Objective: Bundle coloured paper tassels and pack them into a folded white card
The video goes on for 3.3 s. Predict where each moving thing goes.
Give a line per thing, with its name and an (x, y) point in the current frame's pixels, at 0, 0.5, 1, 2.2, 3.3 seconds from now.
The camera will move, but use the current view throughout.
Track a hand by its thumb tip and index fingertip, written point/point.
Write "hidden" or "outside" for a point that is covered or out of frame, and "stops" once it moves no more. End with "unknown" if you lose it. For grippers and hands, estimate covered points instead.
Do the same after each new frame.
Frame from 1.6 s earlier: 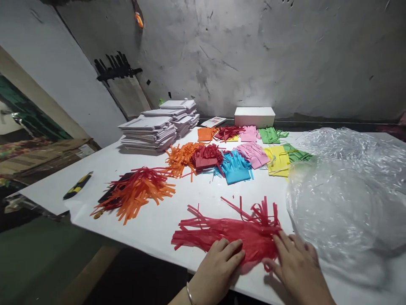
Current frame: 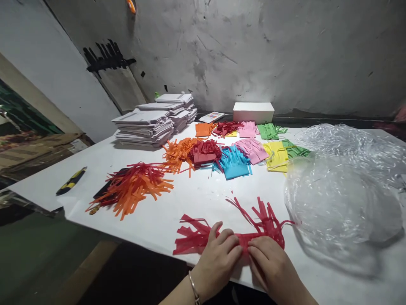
red fringed tissue paper sheet: (244, 242) (241, 244) (241, 243) (245, 247) (247, 259)
left hand: (240, 250)/(243, 250) (225, 235)/(226, 242) (235, 249)/(237, 251) (233, 243)/(233, 244) (238, 268)/(241, 270)
right hand: (253, 252)/(244, 248) (261, 238)/(260, 247) (250, 246)/(245, 251) (266, 248)/(263, 247) (260, 272)/(256, 271)

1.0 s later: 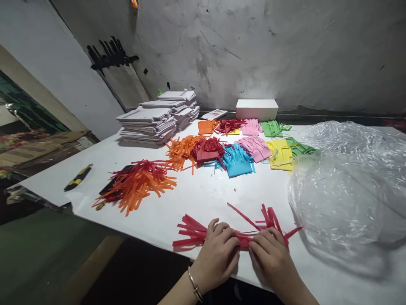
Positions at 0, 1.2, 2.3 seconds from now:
red fringed tissue paper sheet: (244, 241) (249, 245) (251, 258)
left hand: (238, 246)/(239, 249) (236, 240)/(236, 241) (240, 266)/(243, 267)
right hand: (253, 244)/(247, 249) (269, 246)/(266, 245) (264, 270)/(259, 268)

